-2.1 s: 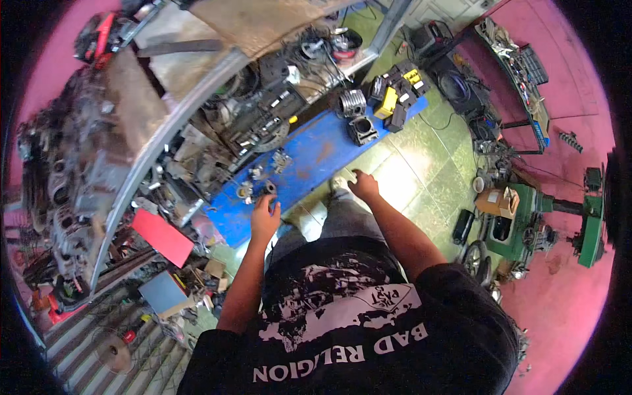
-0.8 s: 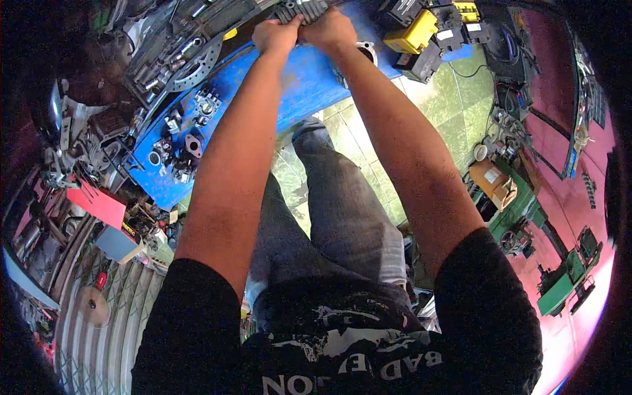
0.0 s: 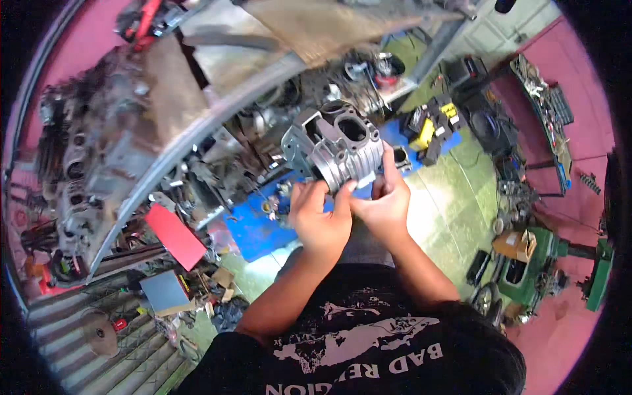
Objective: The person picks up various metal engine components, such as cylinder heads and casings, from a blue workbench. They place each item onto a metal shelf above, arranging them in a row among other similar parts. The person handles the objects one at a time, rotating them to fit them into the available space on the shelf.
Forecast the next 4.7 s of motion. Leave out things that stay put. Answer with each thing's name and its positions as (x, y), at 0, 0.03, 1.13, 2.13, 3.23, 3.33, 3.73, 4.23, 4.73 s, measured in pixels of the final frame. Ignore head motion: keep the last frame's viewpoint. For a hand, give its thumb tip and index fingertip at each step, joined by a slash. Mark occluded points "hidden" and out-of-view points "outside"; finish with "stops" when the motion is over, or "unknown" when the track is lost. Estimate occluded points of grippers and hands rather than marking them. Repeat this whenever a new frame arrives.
silver finned cylinder head: (334, 148) (326, 148) (173, 79) (179, 76) (177, 73) (174, 72) (176, 68) (178, 62) (185, 67)
dark-handled wire brush: (231, 41) (231, 41) (222, 41) (162, 49) (160, 69) (162, 66) (159, 61) (176, 30) (204, 32)
left hand: (348, 186)/(337, 187) (341, 187)/(329, 187) (178, 84)/(186, 95) (191, 93)/(162, 77) (201, 85)/(174, 77) (200, 85)/(172, 77) stops
right hand: (345, 191)/(378, 146) (340, 191)/(376, 140) (250, 65)/(251, 36) (192, 93)/(184, 50) (190, 106)/(176, 76) (191, 102)/(178, 75) (184, 109)/(174, 80) (198, 79)/(187, 47) (220, 71)/(223, 31)

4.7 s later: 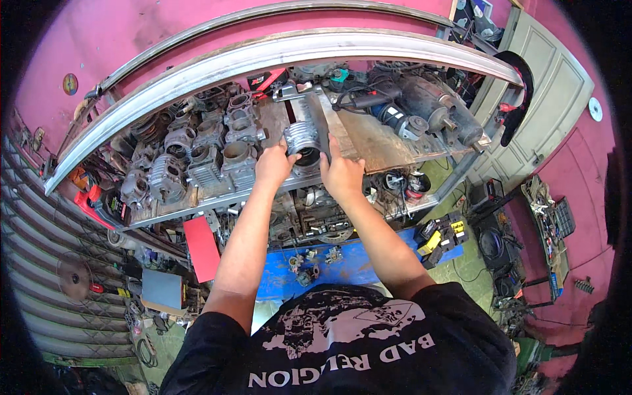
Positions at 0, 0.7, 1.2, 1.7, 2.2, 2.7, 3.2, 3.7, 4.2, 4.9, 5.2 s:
dark-handled wire brush: (322, 130) (338, 151) (337, 143) (338, 148) (338, 155) (339, 158) (334, 149) (324, 148) (329, 148) (324, 189) (329, 176)
left hand: (299, 157)/(284, 144) (293, 158)/(277, 143) (291, 160)/(279, 145) (292, 158)/(278, 144) (294, 158)/(277, 140) (300, 160)/(280, 143) (303, 163)/(286, 148) (306, 163)/(294, 151) (306, 165)/(295, 155) (305, 161)/(300, 161) (303, 146)/(292, 122)
right hand: (323, 158)/(332, 136) (343, 173)/(347, 148) (339, 168)/(345, 143) (337, 174)/(342, 155) (338, 178)/(345, 160) (333, 180)/(344, 164) (324, 171)/(340, 155) (315, 175)/(330, 155) (328, 179)/(337, 158) (313, 215)/(330, 193) (317, 204)/(335, 184)

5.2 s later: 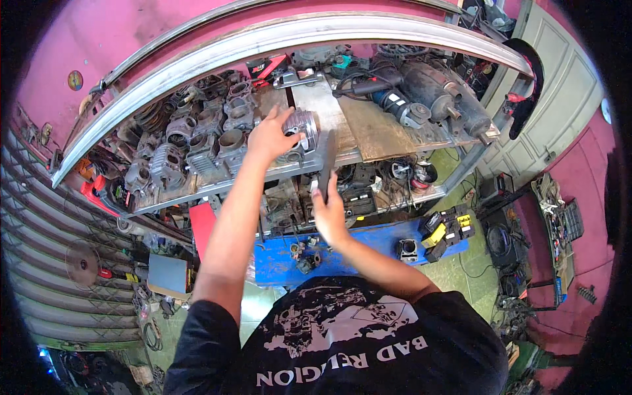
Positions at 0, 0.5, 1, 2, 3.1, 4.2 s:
silver finned cylinder head: (298, 132) (295, 136) (286, 134) (285, 136) (276, 137) (293, 129)
dark-handled wire brush: (327, 164) (330, 144) (315, 162) (306, 175) (300, 161) (327, 141)
left hand: (301, 133)/(290, 108) (308, 133)/(277, 129) (296, 131)/(273, 128) (294, 134)/(273, 131) (289, 131)/(277, 133) (290, 115)/(283, 115)
right hand: (314, 191)/(333, 172) (321, 166)/(334, 148) (301, 186)/(324, 165) (295, 200)/(319, 173) (281, 190)/(307, 165) (316, 163)/(329, 144)

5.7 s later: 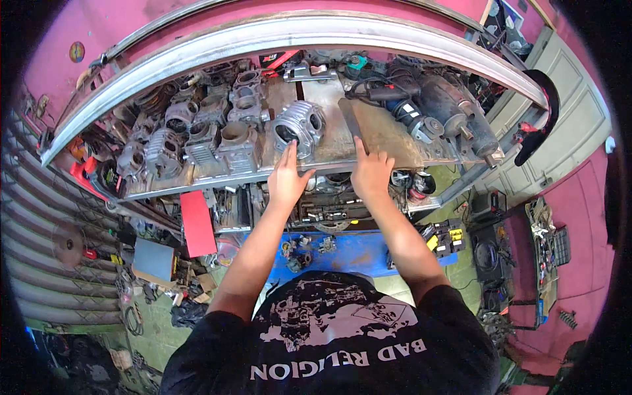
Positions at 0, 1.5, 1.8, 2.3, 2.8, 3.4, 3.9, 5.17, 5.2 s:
silver finned cylinder head: (298, 128) (292, 127) (292, 127) (292, 127) (292, 127) (296, 130) (303, 150) (311, 136) (312, 135)
dark-handled wire brush: (353, 124) (334, 130) stops
left hand: (312, 168)/(295, 144) (246, 174)/(218, 160) (264, 168)/(216, 162) (265, 168)/(222, 165) (269, 165)/(224, 161) (316, 168)/(296, 146) (302, 181)/(289, 172) (287, 135)/(289, 146) (290, 135)/(289, 149)
right hand: (361, 164)/(359, 139) (249, 164)/(248, 138) (251, 109)/(257, 109) (263, 107)/(267, 105) (262, 110)/(266, 109) (322, 142)/(320, 114) (321, 171)/(331, 141) (317, 115)/(328, 116) (322, 112)/(329, 114)

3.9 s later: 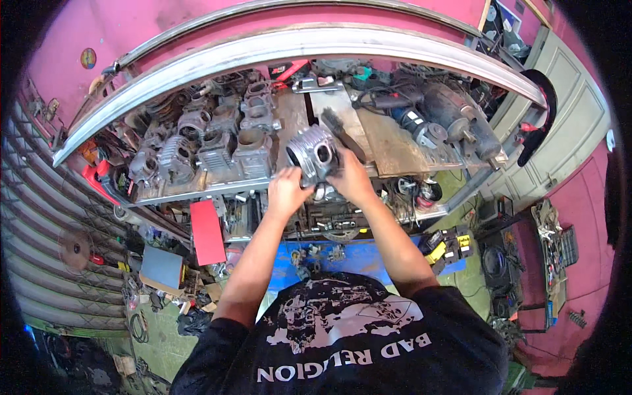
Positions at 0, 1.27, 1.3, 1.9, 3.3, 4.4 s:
silver finned cylinder head: (313, 155) (321, 142) (321, 141) (320, 149) stops
dark-handled wire brush: (343, 135) (343, 135) (343, 135) (340, 129) (350, 155) (334, 159)
left hand: (312, 187)/(299, 178) (297, 142)/(299, 154) (300, 142)/(298, 157) (299, 156)/(303, 171) (291, 157)/(299, 171) (290, 159)/(299, 175)
right hand: (330, 177)/(339, 148) (325, 123)/(336, 124) (330, 120)/(337, 122) (351, 157)/(352, 144) (343, 197)/(354, 172) (340, 196)/(348, 168)

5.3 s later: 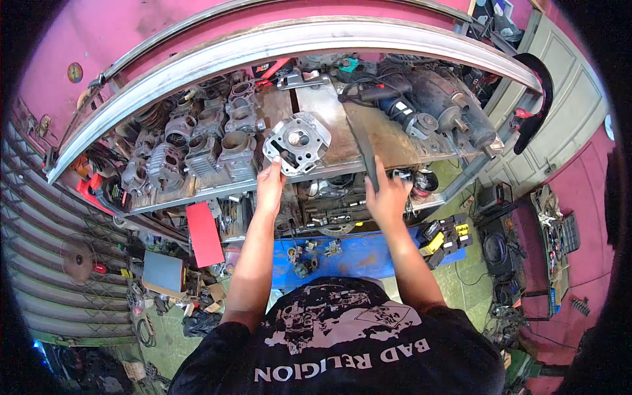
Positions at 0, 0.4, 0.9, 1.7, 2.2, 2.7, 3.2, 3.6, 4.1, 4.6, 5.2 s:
silver finned cylinder head: (297, 144) (297, 142) (323, 148) (291, 140) (295, 137) (295, 115) (285, 103) (281, 97) (278, 95) (276, 93) (282, 113)
dark-handled wire brush: (365, 150) (354, 128) (355, 130) stops
left hand: (277, 156)/(283, 173) (285, 153)/(292, 160) (314, 151)/(308, 152) (293, 172)/(295, 159) (298, 167)/(298, 154) (294, 137)/(290, 139) (286, 122)/(284, 123) (285, 116)/(282, 117) (282, 114)/(281, 113) (283, 110)/(281, 109) (310, 189)/(310, 177)
right hand: (366, 182)/(375, 158) (371, 153)/(366, 134) (327, 153)/(313, 138) (311, 168)/(309, 154) (317, 157)/(314, 151) (311, 131)/(308, 129) (302, 114)/(298, 113) (295, 107)/(296, 108) (291, 104)/(292, 105) (292, 99)/(292, 101) (329, 175)/(324, 159)

